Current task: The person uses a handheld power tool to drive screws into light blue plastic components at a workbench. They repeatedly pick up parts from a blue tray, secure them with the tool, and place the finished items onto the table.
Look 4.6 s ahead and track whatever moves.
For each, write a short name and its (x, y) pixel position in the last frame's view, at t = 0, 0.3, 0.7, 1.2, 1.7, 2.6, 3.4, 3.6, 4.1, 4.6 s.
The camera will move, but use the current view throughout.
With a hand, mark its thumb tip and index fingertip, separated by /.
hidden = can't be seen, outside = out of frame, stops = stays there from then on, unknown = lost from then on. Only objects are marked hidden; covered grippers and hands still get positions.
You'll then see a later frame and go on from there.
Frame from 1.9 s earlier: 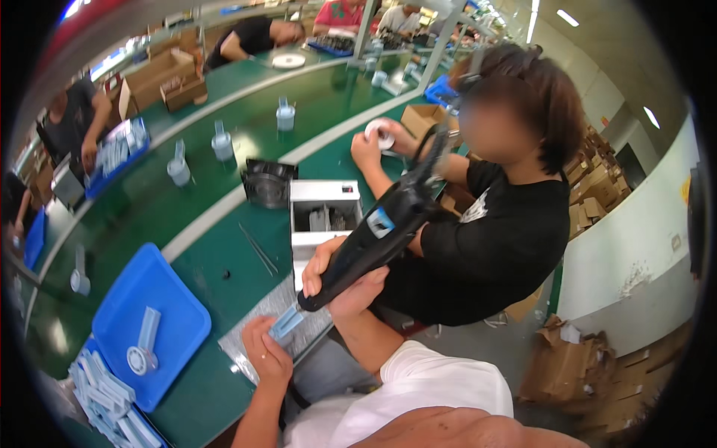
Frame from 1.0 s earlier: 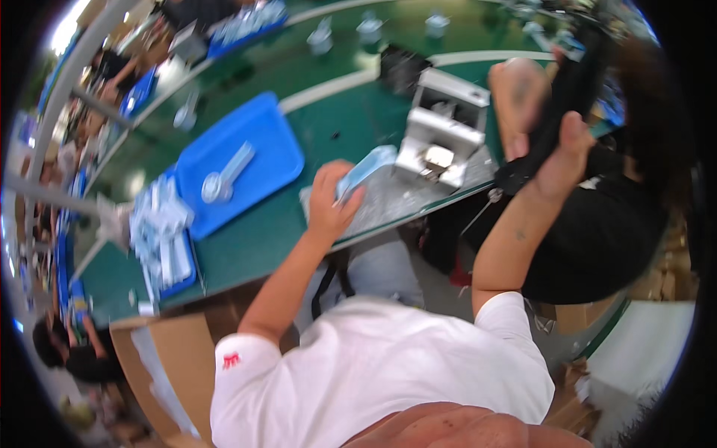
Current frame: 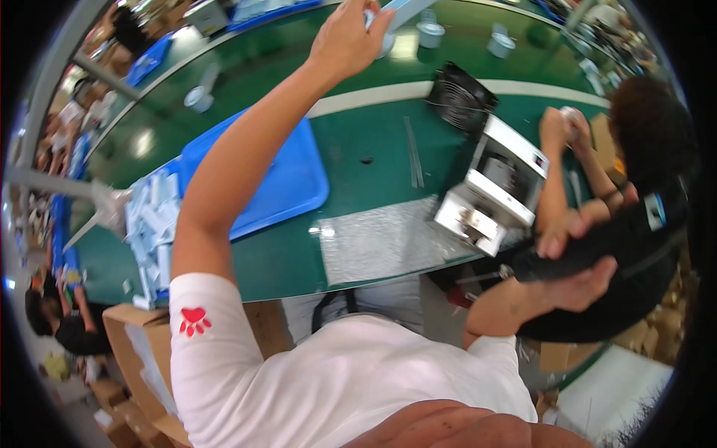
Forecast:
black electric screwdriver: (599, 241) (586, 229) (590, 233) (603, 206) (614, 230) (562, 233) (528, 200) (525, 203) (523, 223) (582, 201)
light blue plastic fan housing: (392, 20) (288, 38) (293, 52) (293, 52) (293, 52) hidden hidden hidden hidden hidden
light blue plastic fan housing: (202, 94) (202, 94) (202, 94) (229, 65) (373, 250) (400, 239) (407, 242) (408, 243) (409, 238) (408, 244)
left hand: (386, 21)/(369, 11) (297, 41)/(273, 43) (245, 70)/(214, 57) (216, 73)/(211, 76) (297, 187)/(304, 173) (380, 239)/(388, 228) (381, 246)/(389, 233) (381, 247)/(388, 233) (379, 242)/(390, 231) (378, 241)/(389, 232)
right hand: (619, 267)/(621, 183) (605, 275)/(611, 162) (604, 274)/(618, 172) (568, 225)/(612, 174) (615, 255)/(633, 173) (635, 255)/(588, 187) (581, 152)/(556, 154) (583, 141)/(547, 157) (618, 276)/(563, 178) (654, 222)/(615, 153)

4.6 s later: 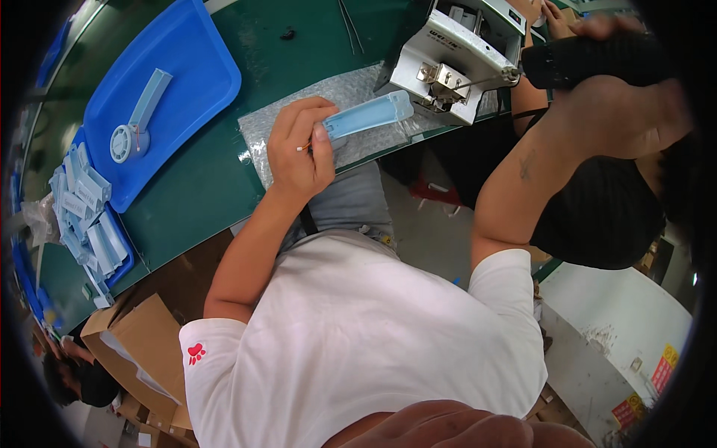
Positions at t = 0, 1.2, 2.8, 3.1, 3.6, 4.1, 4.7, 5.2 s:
black electric screwdriver: (594, 62) (520, 81) (576, 71) (566, 127) (516, 81) (519, 95) hidden hidden
light blue plastic fan housing: (358, 118) (368, 123) (357, 121) (364, 124) (372, 126) (372, 123) (341, 111) (343, 106)

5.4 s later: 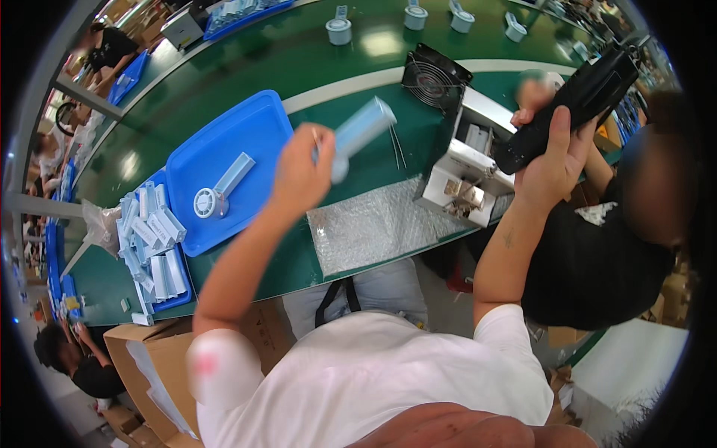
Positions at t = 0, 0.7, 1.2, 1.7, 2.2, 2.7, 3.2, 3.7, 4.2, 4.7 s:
black electric screwdriver: (566, 109) (544, 107) (555, 100) (535, 115) (540, 121) (540, 121) (540, 121) (540, 121) (576, 92) (571, 90)
light blue plastic fan housing: (356, 137) (285, 37) (292, 38) (302, 40) stops
light blue plastic fan housing: (221, 190) (221, 190) (221, 190) (221, 186) (351, 190) (415, 220) (410, 243) (392, 237) (395, 250) (399, 263)
left hand: (328, 138)/(328, 139) (295, 44)/(261, 36) (230, 174)/(224, 120) (218, 198)/(211, 184) (358, 221)/(345, 196) (414, 256)/(399, 221) (407, 254)/(400, 224) (367, 228)/(378, 221) (370, 233)/(381, 231) (375, 244)/(386, 241)
right hand: (560, 109)/(568, 92) (524, 133)/(537, 101) (511, 117)/(529, 90) (516, 140)/(560, 116) (602, 179)/(591, 151) (420, 224)/(433, 191) (406, 254)/(422, 230) (456, 253)/(479, 217) (518, 166)/(571, 132) (511, 147)/(576, 126)

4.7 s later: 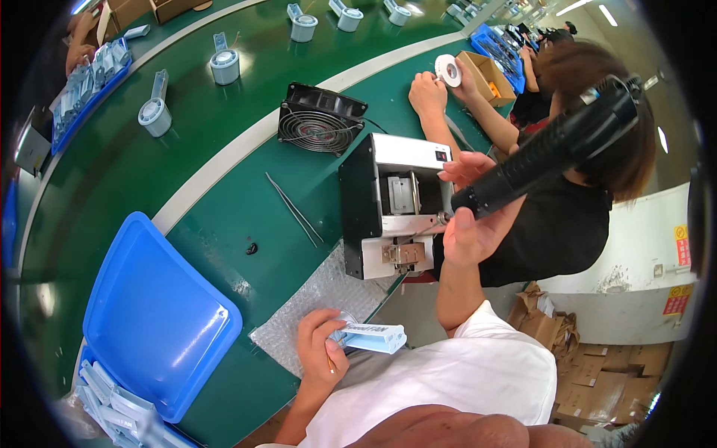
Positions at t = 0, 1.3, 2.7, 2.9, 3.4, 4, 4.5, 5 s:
black electric screwdriver: (546, 151) (516, 279) (591, 313) (600, 309) (586, 283) (560, 243) (527, 247) (486, 267)
light blue plastic fan housing: (364, 337) (362, 312) (361, 319) (362, 319) (359, 318) (355, 314) (354, 311) (360, 317)
left hand: (333, 334)/(339, 322) (324, 320)/(331, 307) (330, 328)/(333, 313) (331, 327)/(335, 313) (328, 326)/(332, 312) (319, 325)/(325, 309) stops
right hand: (458, 211)/(516, 146) (614, 256)/(572, 214) (630, 309)/(653, 212) (639, 299)/(648, 195) (631, 317)/(632, 198) (638, 252)/(603, 176) (612, 239)/(551, 175) (589, 267)/(545, 223)

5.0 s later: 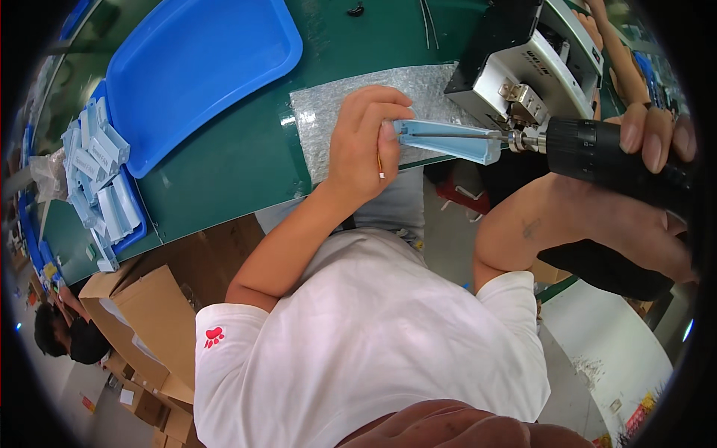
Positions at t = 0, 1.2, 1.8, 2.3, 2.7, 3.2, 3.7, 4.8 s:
black electric screwdriver: (622, 159) (611, 197) (655, 100) (627, 129) (615, 96) (616, 87) (669, 170) (617, 175)
light blue plastic fan housing: (439, 139) (436, 134) (403, 121) (411, 130) (402, 127) (399, 122) (426, 126) (445, 133)
left hand: (386, 120)/(405, 112) (387, 120)/(401, 110) (369, 116)/(383, 102) (378, 119)/(393, 112) (373, 119)/(388, 109) (374, 115)/(385, 105) (382, 115)/(397, 104) (391, 116)/(406, 109)
right hand: (678, 272)/(681, 166) (666, 310)/(682, 194) unknown

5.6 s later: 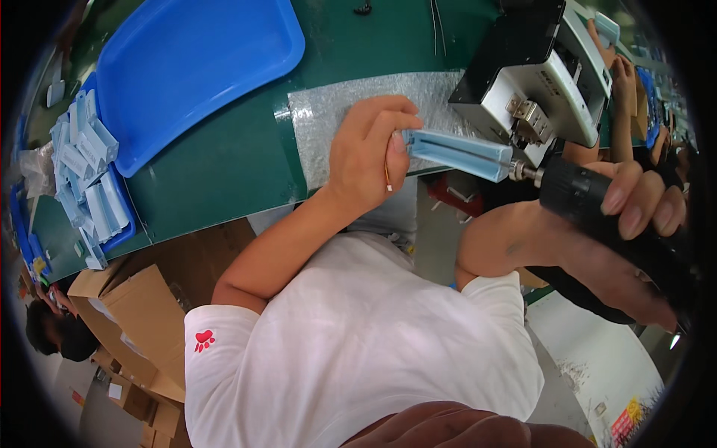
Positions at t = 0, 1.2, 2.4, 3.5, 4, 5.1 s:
black electric screwdriver: (616, 224) (651, 66) (669, 102) stops
light blue plastic fan housing: (450, 151) (415, 128) (400, 51) hidden hidden hidden
left hand: (396, 130)/(411, 122) (329, 94)/(363, 76) (351, 41)/(367, 48) outside outside (432, 209)/(449, 208)

